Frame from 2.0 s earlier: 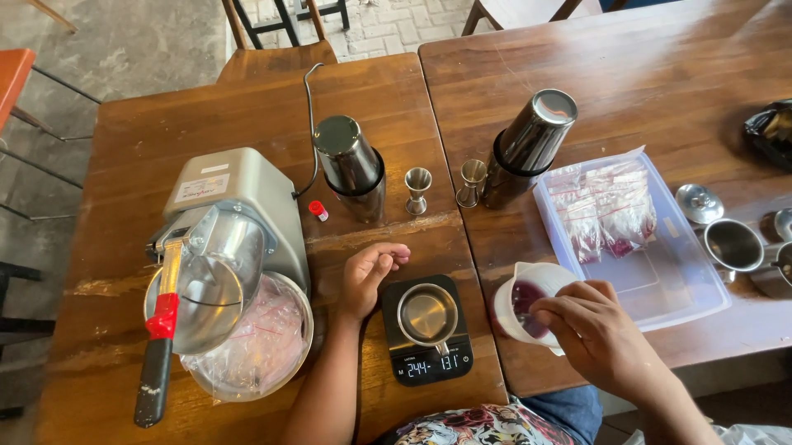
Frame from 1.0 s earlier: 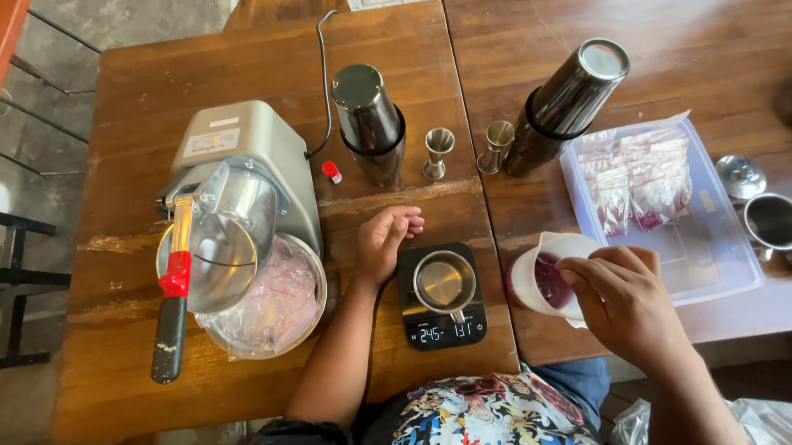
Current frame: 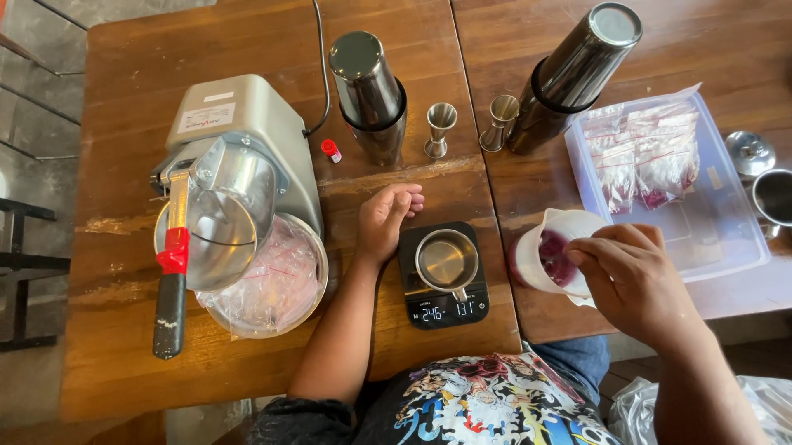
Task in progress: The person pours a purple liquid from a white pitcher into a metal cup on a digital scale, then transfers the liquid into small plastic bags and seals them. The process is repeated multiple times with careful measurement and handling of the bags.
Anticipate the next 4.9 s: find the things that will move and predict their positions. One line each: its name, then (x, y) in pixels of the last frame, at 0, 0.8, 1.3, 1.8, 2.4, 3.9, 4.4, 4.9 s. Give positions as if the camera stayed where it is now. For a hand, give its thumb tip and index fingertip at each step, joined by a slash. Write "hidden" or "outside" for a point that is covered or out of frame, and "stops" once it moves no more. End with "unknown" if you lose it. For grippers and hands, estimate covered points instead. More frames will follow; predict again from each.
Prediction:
right hand: (574, 257)/(572, 254) (580, 252)/(576, 249) (583, 251)/(577, 249) (574, 249)/(572, 245) (572, 262)/(563, 259) (576, 264)/(569, 270) (579, 261)/(569, 257) (569, 256)/(565, 253)

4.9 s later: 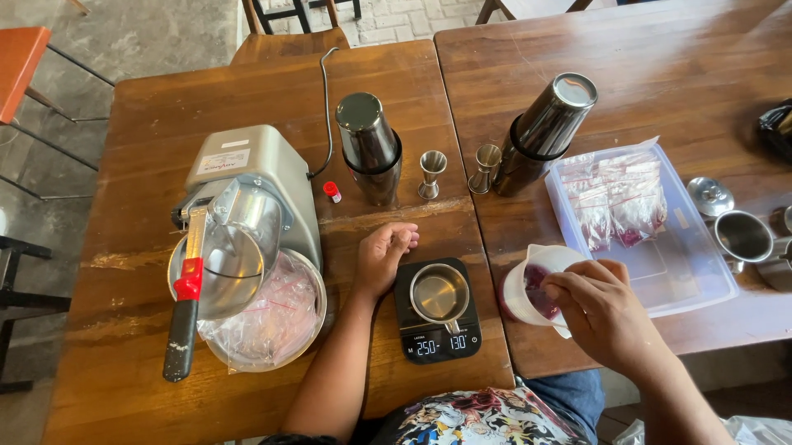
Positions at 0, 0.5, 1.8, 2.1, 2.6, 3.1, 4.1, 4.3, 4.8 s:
white plastic measuring pitcher: (541, 287) (541, 287) (541, 287) (541, 287) (543, 284) (528, 283) (495, 288) stops
long metal spoon: (541, 288) (538, 287) (548, 301) (565, 305) (562, 305) (555, 299) (526, 276) (522, 277) (517, 275)
right hand: (553, 292)/(549, 290) (554, 293)/(547, 290) (571, 308)/(570, 292) (597, 307)/(582, 297) (593, 302)/(572, 306) (573, 279)/(574, 284) (531, 283)/(528, 279) (528, 287)/(522, 276) (527, 280)/(521, 276)

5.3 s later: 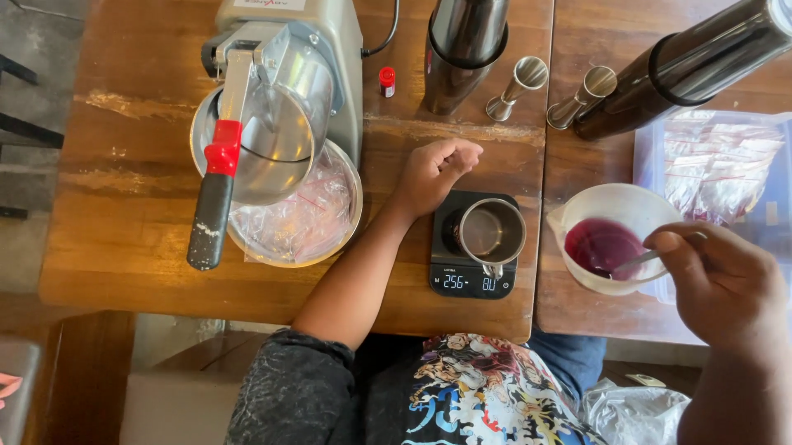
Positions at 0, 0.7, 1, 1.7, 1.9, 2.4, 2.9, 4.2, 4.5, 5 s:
long metal spoon: (639, 260) (630, 274) (629, 274) (649, 249) stops
small clear zip bag: hidden hidden (281, 269) (244, 272) (341, 315) (491, 371) (494, 378) (492, 385) (487, 389) (483, 391)
left hand: (467, 152)/(480, 155) (468, 220)/(480, 155) (299, 276)/(280, 269) (251, 292)/(221, 284) (336, 337)/(305, 319) (472, 403)/(468, 346) (485, 377)/(496, 356) (496, 397)/(502, 366) (495, 395)/(486, 370) (482, 394)/(489, 361)
right hand: (663, 235)/(653, 243) (665, 274)/(647, 269) (655, 269)/(645, 257) unknown

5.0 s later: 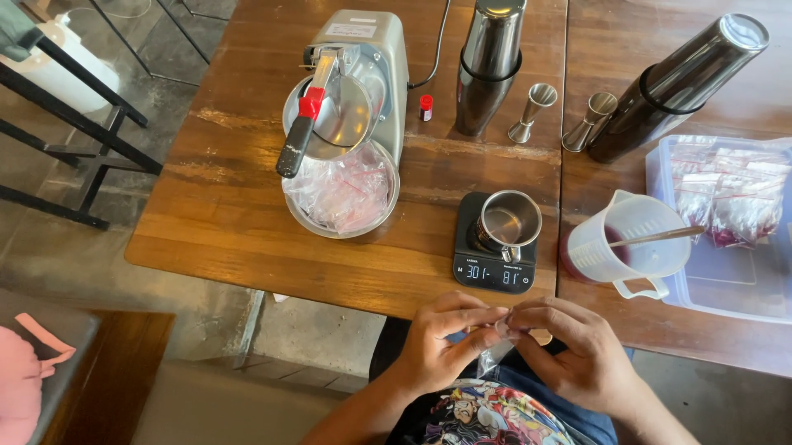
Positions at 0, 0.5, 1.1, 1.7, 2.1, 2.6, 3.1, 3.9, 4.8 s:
small metal cup with handle: (509, 220) (509, 220) (509, 220) (507, 221) (497, 211) (481, 217) (469, 214) (472, 213) (509, 216)
small clear zip bag: (499, 339) (492, 329) (448, 265) (452, 243) (454, 241) (452, 242) (450, 241) (443, 242) (437, 244)
left hand: (498, 337)/(505, 312) (492, 324)/(490, 310) (437, 269)/(437, 263) (445, 247)/(442, 241) (447, 245)/(444, 239) (449, 246)/(443, 241) (447, 246)/(441, 240) (440, 244)/(435, 238) (425, 242)/(431, 235)
right hand: (512, 335)/(512, 327) (500, 338)/(503, 324) (526, 295)/(538, 273) (504, 268)/(518, 262) (500, 250)/(501, 250) (500, 255)/(503, 252) (491, 258)/(491, 256) (491, 255)/(494, 252) (516, 251)/(516, 258)

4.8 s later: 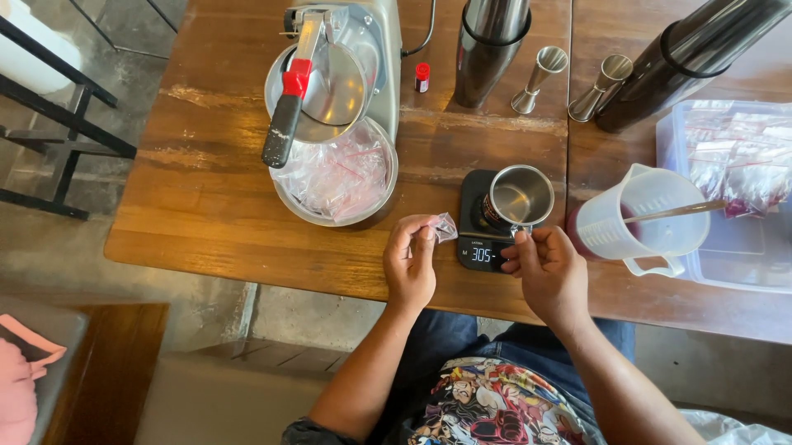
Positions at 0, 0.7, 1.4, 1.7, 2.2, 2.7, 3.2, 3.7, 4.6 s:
small clear zip bag: (442, 229) (511, 309) (545, 322) (543, 328) (551, 322) (556, 327) (555, 334) (560, 336) (555, 345)
left hand: (428, 227)/(435, 219) (509, 299)/(523, 290) (557, 341)/(554, 322) (556, 341)/(554, 322) (554, 329)/(560, 323) (561, 329)/(563, 324) (559, 343)/(563, 329) (549, 338)/(550, 334) (568, 374)/(562, 342)
right hand: (525, 233)/(524, 240) (529, 316)/(533, 297) (575, 349)/(567, 321) (569, 340)/(566, 332) (573, 333)/(572, 325) (571, 331)/(574, 328) (576, 344)/(573, 336) (564, 342)/(564, 334) (577, 354)/(577, 344)

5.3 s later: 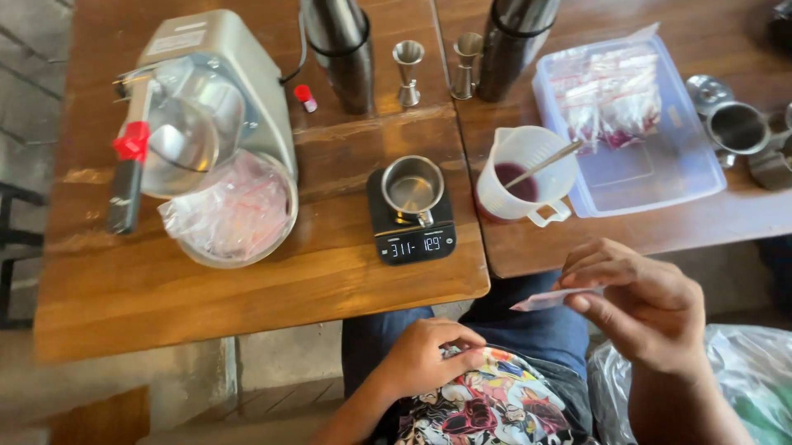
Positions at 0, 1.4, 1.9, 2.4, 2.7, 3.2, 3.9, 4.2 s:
long metal spoon: (544, 163) (531, 156) (505, 170) (509, 168) (526, 173) (530, 183) (511, 177) (511, 170)
right hand: (571, 305)/(572, 290) (560, 140)/(583, 152) (521, 165)/(530, 177) (514, 167)/(514, 172) (539, 177)/(539, 183) (544, 171)/(542, 176) (525, 186)/(520, 184) (544, 183)/(547, 187)

